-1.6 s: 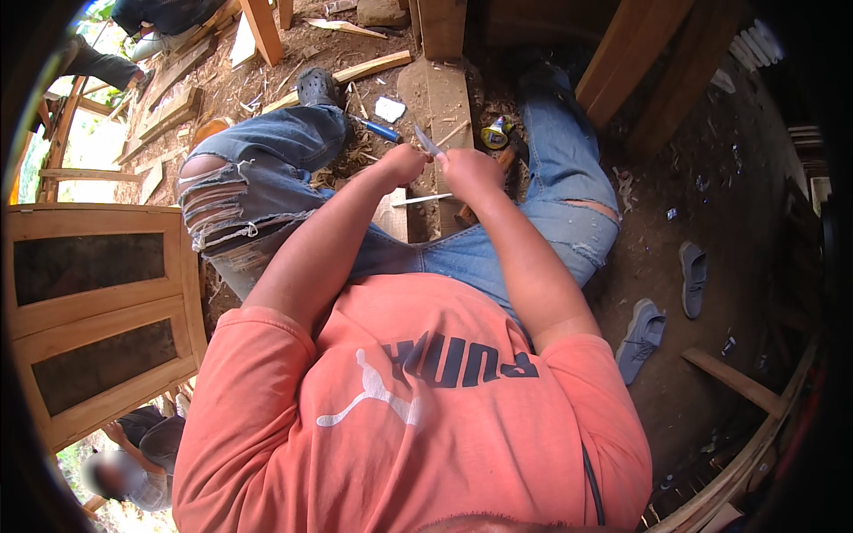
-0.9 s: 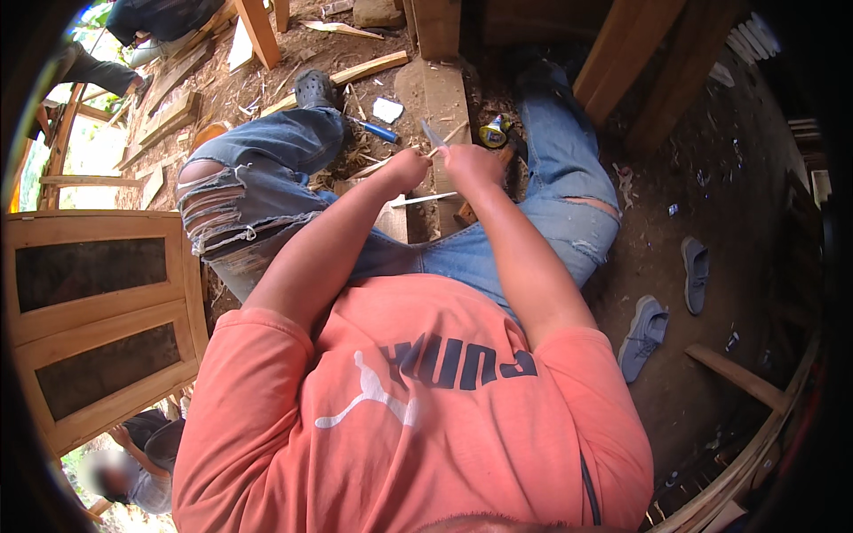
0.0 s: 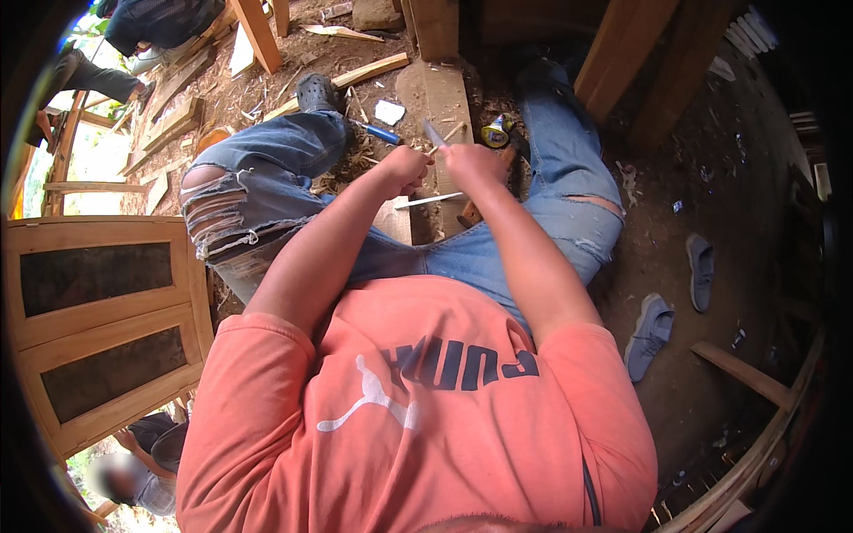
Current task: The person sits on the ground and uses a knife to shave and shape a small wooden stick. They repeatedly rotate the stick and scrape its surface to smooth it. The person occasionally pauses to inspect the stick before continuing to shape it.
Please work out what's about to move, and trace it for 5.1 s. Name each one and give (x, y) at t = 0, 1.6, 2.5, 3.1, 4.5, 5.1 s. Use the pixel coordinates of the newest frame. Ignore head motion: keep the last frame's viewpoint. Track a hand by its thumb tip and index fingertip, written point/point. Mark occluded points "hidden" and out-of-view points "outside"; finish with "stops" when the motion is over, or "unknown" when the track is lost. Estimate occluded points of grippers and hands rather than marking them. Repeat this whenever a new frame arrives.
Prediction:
thin wooden stick: (444, 140) (445, 133) (461, 144) (459, 149) (454, 144) (453, 145)
knife with wooden handle: (439, 141) (479, 131) (461, 152) (486, 138) (468, 136) (461, 135)
left hand: (426, 160)/(436, 165) (432, 157)/(437, 165) (445, 166)/(446, 180) (443, 165)/(440, 177) (437, 165)/(433, 171) (436, 167)/(432, 173)
right hand: (448, 147)/(460, 160) (479, 139)/(488, 147) (466, 158)/(480, 167) (485, 145)/(495, 157) (468, 142)/(482, 153) (465, 138)/(476, 149)

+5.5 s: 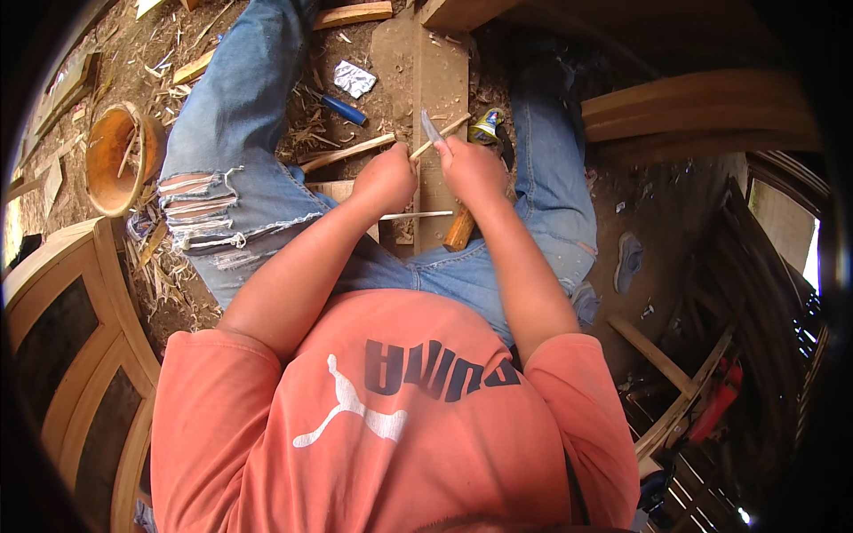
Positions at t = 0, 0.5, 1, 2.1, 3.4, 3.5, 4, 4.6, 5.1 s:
knife with wooden handle: (435, 136) (433, 142) (433, 147) (430, 148) (435, 139) (447, 138) (436, 143) (486, 126) (484, 126)
right hand: (440, 148)/(451, 160) (437, 153)/(450, 158) (442, 152)/(454, 160) (450, 150)/(458, 157) (446, 147)/(454, 159) (457, 141)/(463, 152) (450, 143)/(458, 154) (478, 138)/(481, 147) (474, 135)/(474, 147)

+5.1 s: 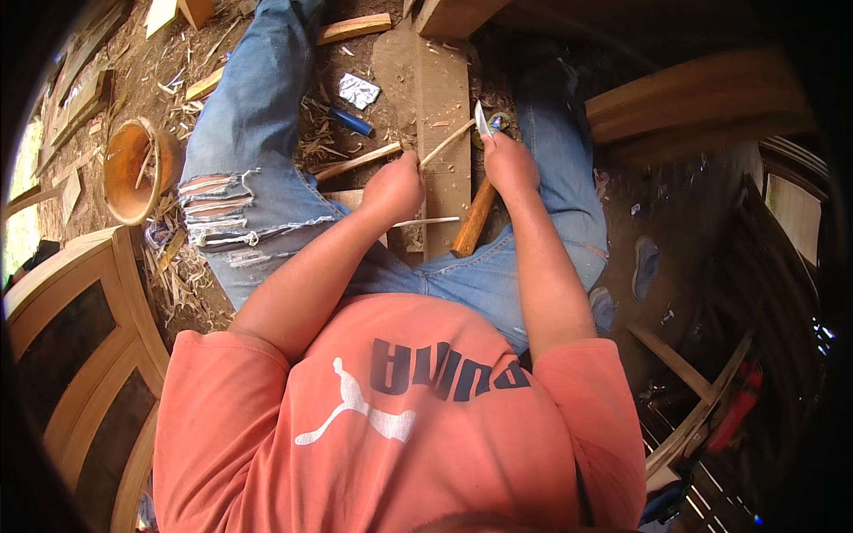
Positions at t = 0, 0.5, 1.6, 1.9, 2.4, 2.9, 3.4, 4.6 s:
knife with wooden handle: (484, 129) (468, 128) (441, 142) (438, 149) (439, 148) (460, 139) (479, 125) (459, 140)
right hand: (474, 139)/(476, 151) (460, 145)/(466, 155) (447, 153)/(458, 164) (454, 151)/(462, 160) (448, 155)/(460, 165) (461, 150)/(475, 159) (475, 139)/(481, 146) (471, 143)/(481, 152)

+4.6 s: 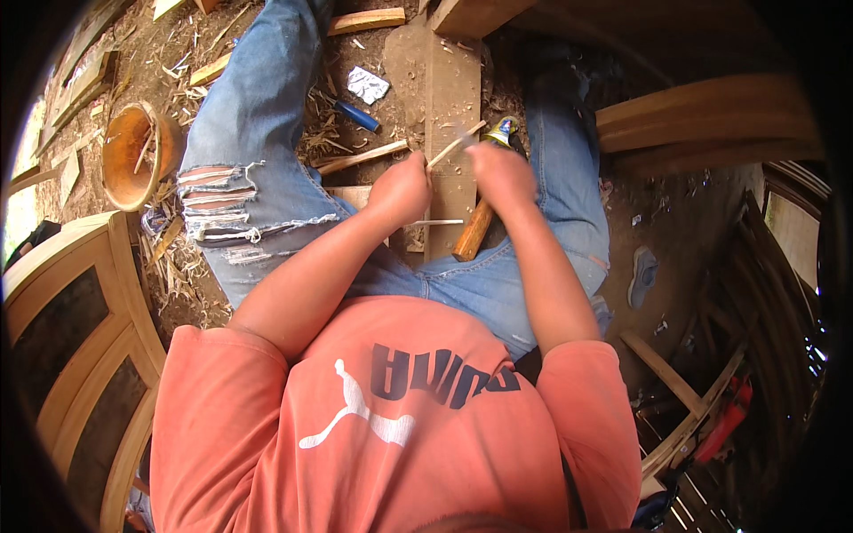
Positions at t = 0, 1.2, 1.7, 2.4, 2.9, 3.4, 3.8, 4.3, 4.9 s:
knife with wooden handle: (468, 141) (470, 144) (450, 155) (488, 129) (512, 154) (446, 164) (446, 158) stops
right hand: (480, 145)/(489, 155) (479, 149)/(487, 156) (471, 154)/(482, 165) (482, 144)/(486, 157) (509, 166)/(510, 181) (457, 173)/(465, 180) (452, 164)/(462, 173) (450, 161)/(460, 164) (467, 155)/(473, 163)

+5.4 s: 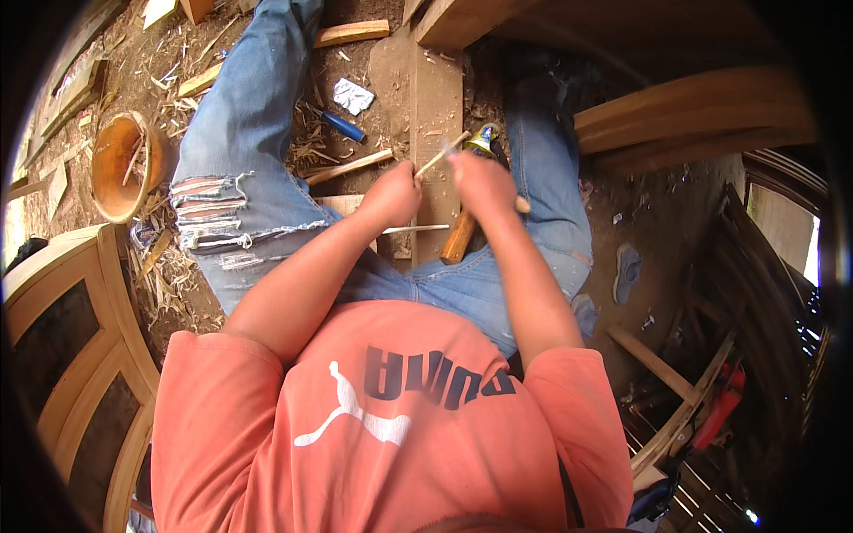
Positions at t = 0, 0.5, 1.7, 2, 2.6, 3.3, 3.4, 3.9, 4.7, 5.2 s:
thin wooden stick: (441, 155) (441, 158) (433, 146) (426, 145) (430, 149) (438, 149) (444, 150) (472, 141) (478, 145) (438, 146)
knife with wooden handle: (450, 153) (472, 144) (484, 184) (488, 180) (502, 171) (496, 161) (497, 163) (510, 166) (476, 159) (481, 164)
left hand: (419, 178)/(412, 180) (419, 177)/(409, 180) (410, 165)/(405, 164) (405, 171)/(392, 166) (396, 176)/(393, 176) (397, 177)/(401, 173) (403, 182)/(406, 179) (442, 181)/(446, 181) (447, 194)/(434, 179) (430, 143)/(424, 127)
right hand: (453, 163)/(464, 172) (466, 150)/(472, 162) (475, 198)/(486, 190) (480, 199)/(490, 181) (501, 190)/(498, 177) (496, 182)/(495, 167) (496, 182)/(495, 166) (510, 166)/(516, 167) (454, 168)/(463, 162) (467, 178)/(471, 170)

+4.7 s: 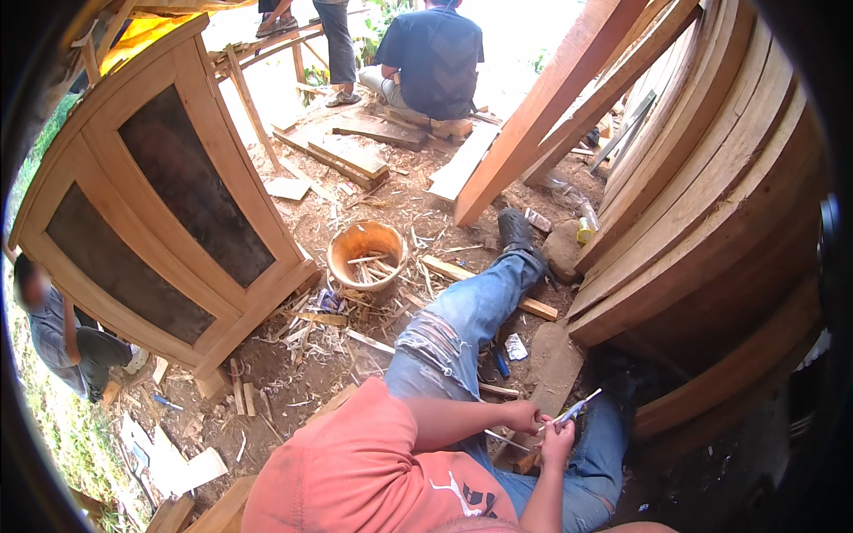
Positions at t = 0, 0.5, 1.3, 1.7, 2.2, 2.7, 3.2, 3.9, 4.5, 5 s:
thin wooden stick: (570, 410) (547, 401) (545, 400) (539, 406) stops
knife with wooden handle: (564, 420) (567, 422) (589, 404) (549, 413) (533, 408) (554, 408) (566, 410) (533, 406) (546, 405) (555, 405)
left hand: (535, 434)/(531, 423) (545, 396)/(545, 386) (521, 406)/(516, 412) (522, 409)/(512, 408) stops
right hand: (548, 421)/(555, 419) (554, 427)/(559, 424) (584, 414)/(586, 412) (551, 419)/(549, 426) (536, 416)/(538, 423) (550, 413)/(550, 423) (561, 415)/(560, 424) (536, 411)/(534, 424) (549, 410)/(550, 423) (556, 409)/(556, 420)

